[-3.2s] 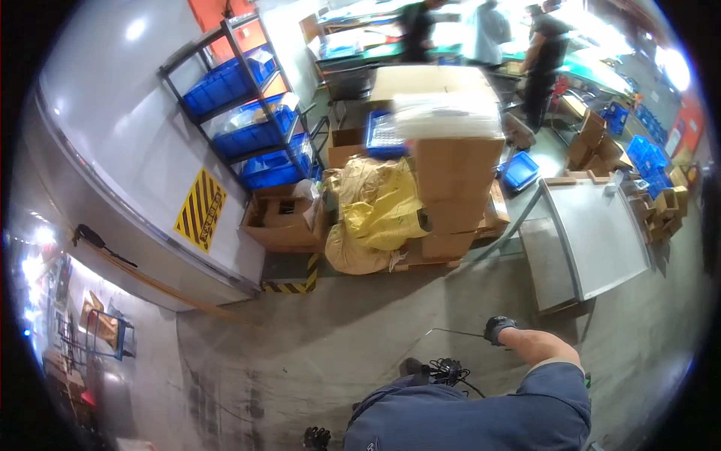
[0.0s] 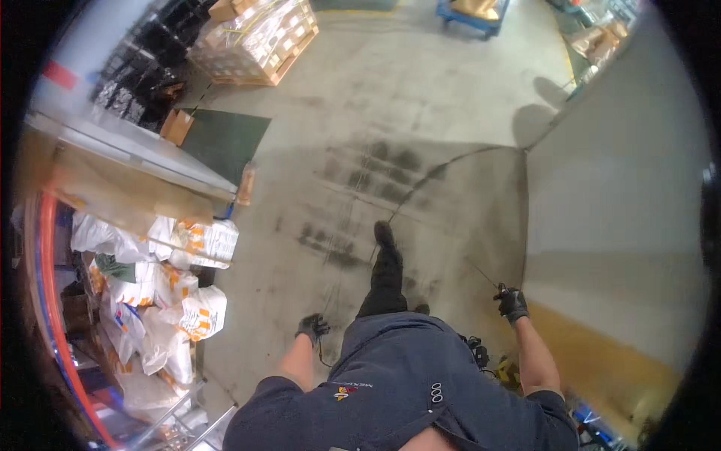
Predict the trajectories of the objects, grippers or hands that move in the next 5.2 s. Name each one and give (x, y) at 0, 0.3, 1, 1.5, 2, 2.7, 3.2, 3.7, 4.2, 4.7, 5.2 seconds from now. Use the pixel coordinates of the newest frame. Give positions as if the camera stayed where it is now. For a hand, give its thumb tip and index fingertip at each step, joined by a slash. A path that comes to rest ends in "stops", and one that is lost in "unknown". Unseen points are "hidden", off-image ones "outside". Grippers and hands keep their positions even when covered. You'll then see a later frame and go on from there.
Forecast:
bent metal hook rod: (488, 278) (488, 227) (436, 68) (404, 10) hidden hidden hidden outside outside outside outside
left hand: (319, 317)/(323, 318) (319, 239)/(319, 236) (329, 87)/(332, 89) (308, 44)/(310, 45) outside/(351, 1) outside outside outside outside outside outside
right hand: (501, 297)/(497, 299) (501, 228)/(499, 233) (469, 94)/(467, 97) (415, 9)/(415, 17) outside outside outside outside outside outside outside

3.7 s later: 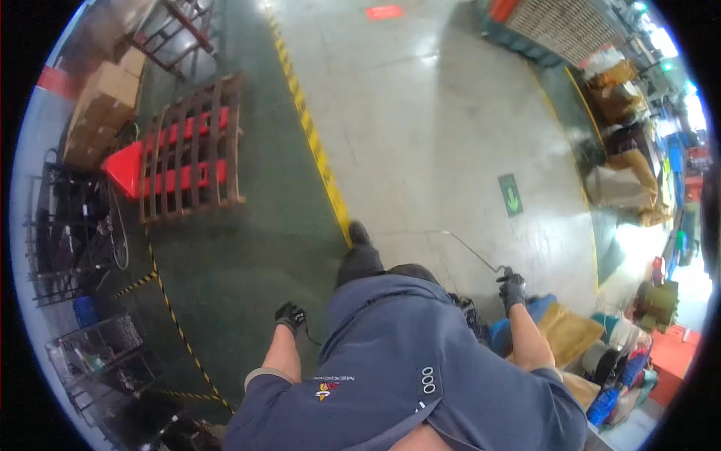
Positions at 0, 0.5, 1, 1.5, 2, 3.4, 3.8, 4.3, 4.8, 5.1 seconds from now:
bent metal hook rod: (475, 254) (431, 116) (392, 15) outside outside outside outside outside outside hidden
left hand: (289, 303)/(295, 303) (269, 98)/(278, 99) (262, 103)/(269, 102) outside outside outside outside outside outside outside
right hand: (508, 266)/(501, 277) (463, 124)/(459, 139) (419, 12)/(417, 23) outside outside outside outside outside outside outside

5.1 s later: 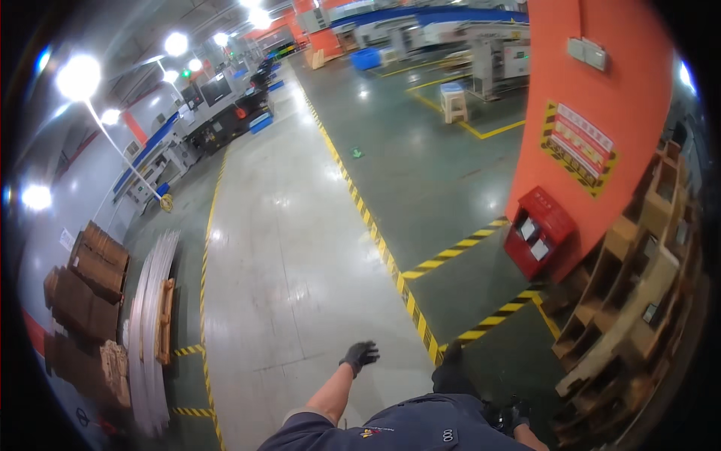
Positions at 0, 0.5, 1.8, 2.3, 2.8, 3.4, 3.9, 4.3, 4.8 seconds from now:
bent metal hook rod: hidden hidden (433, 133) (411, 105) (396, 104) (364, 82) (342, 76) (333, 73) (321, 73)
left hand: (369, 341)/(375, 343) (349, 323)/(354, 327) (356, 157)/(357, 163) (354, 102)/(356, 104) (347, 128)/(350, 131) (321, 91)/(322, 92) (316, 101)/(318, 101) (300, 94)/(301, 96) (294, 89)/(296, 90)
right hand: (509, 408)/(511, 401) (508, 281)/(509, 278) (449, 132)/(451, 134) (425, 102)/(424, 105) (408, 101)/(410, 102) (372, 77)/(373, 81) (351, 71)/(350, 73) (339, 69)/(339, 71) (324, 70)/(325, 71)

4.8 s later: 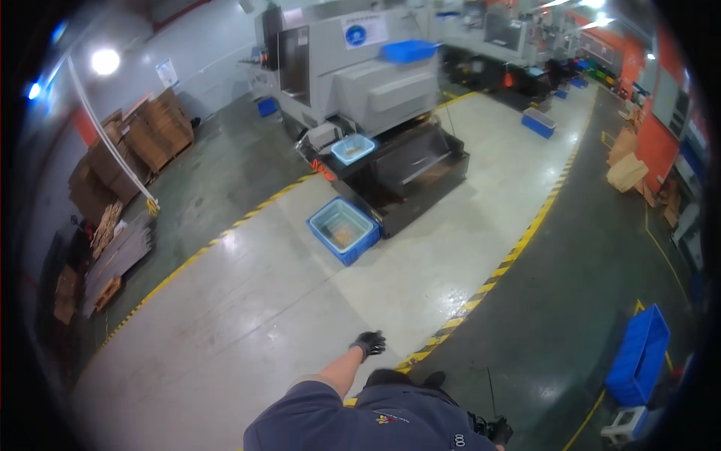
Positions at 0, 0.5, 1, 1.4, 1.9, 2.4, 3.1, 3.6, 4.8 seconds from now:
bent metal hook rod: (492, 397) (523, 294) (523, 255) (527, 211) (505, 185) (507, 179) (516, 188) (508, 183) (509, 167)
dark metal lid with handle: (408, 158) (408, 158) (408, 158) (408, 158) (402, 165) (418, 142) (391, 133) (417, 128) (431, 122)
left hand: (382, 330)/(385, 338) (389, 282)/(394, 288) (435, 202)/(436, 210) (432, 190)/(432, 197) (405, 189)/(401, 189) (412, 161)/(407, 164) (378, 133)/(376, 135) (398, 120)/(396, 111) (423, 134)/(418, 136)
right hand: (504, 412)/(492, 418) (542, 321)/(529, 331) (543, 272)/(534, 280) (552, 222)/(545, 228) (531, 190)/(527, 199) (528, 185)/(525, 196) (533, 197)/(527, 205) (530, 197)/(525, 202) (532, 172)/(531, 182)

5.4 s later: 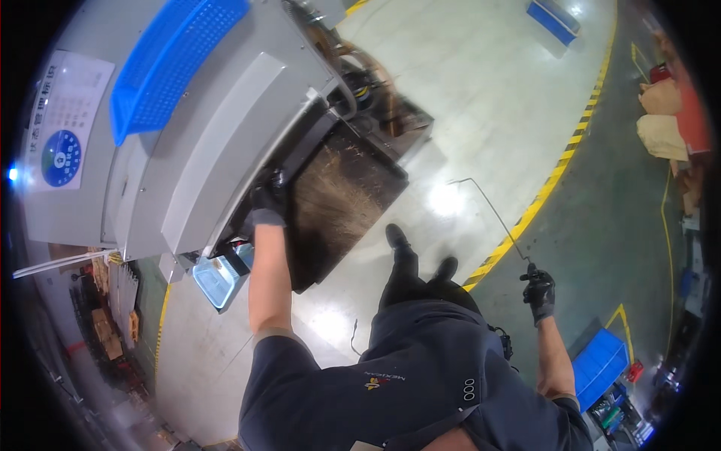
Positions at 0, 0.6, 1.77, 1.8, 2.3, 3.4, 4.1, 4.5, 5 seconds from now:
bent metal hook rod: (500, 220) (476, 187) (453, 163) (453, 162) (450, 156) (443, 152) (451, 169) (465, 175) (459, 161)
dark metal lid with handle: (282, 175) (290, 186) (288, 178) (288, 179) (282, 185) (285, 170) (305, 170) stops
left hand: (269, 174)/(272, 166) (309, 174)/(309, 164) (350, 121)/(339, 113) (350, 121)/(338, 114) (345, 134)/(349, 128) (341, 123)/(346, 120) (358, 126)/(348, 120) (352, 110)/(344, 101) (347, 120)/(343, 113)
right hand: (536, 265)/(529, 277) (535, 216)/(536, 229) (520, 183)/(524, 192) (520, 182)/(524, 192) (511, 176)/(517, 185) (506, 170)/(509, 179) (515, 184)/(515, 188) (530, 191)/(529, 191) (524, 174)/(523, 177)

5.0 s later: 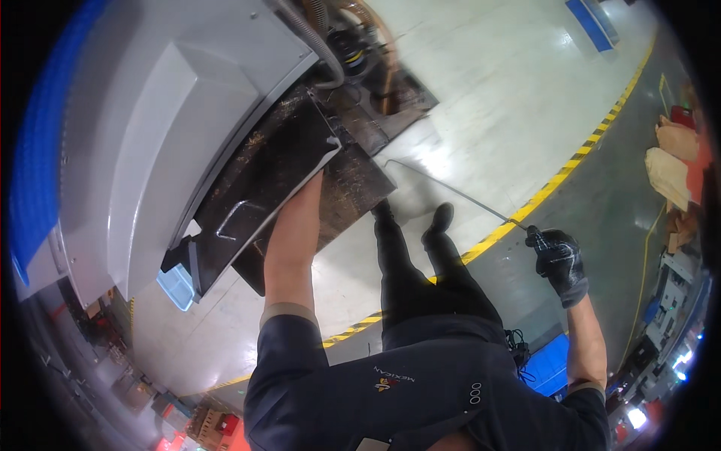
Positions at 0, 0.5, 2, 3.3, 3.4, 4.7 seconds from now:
bent metal hook rod: (464, 196) (476, 187) (537, 208) (504, 242) (505, 237) hidden
dark metal lid with handle: (261, 189) (283, 196) (282, 194) (290, 190) (290, 188) (286, 193)
left hand: (324, 110)/(319, 97) (368, 200)/(373, 199) (292, 217)/(290, 216) (293, 215)/(289, 210) (292, 215)/(289, 209) (284, 207)/(284, 201)
right hand: (538, 241)/(535, 241) (542, 242)/(540, 238) (641, 299)/(634, 295) (579, 327)/(580, 333) (577, 323)/(579, 330) unknown

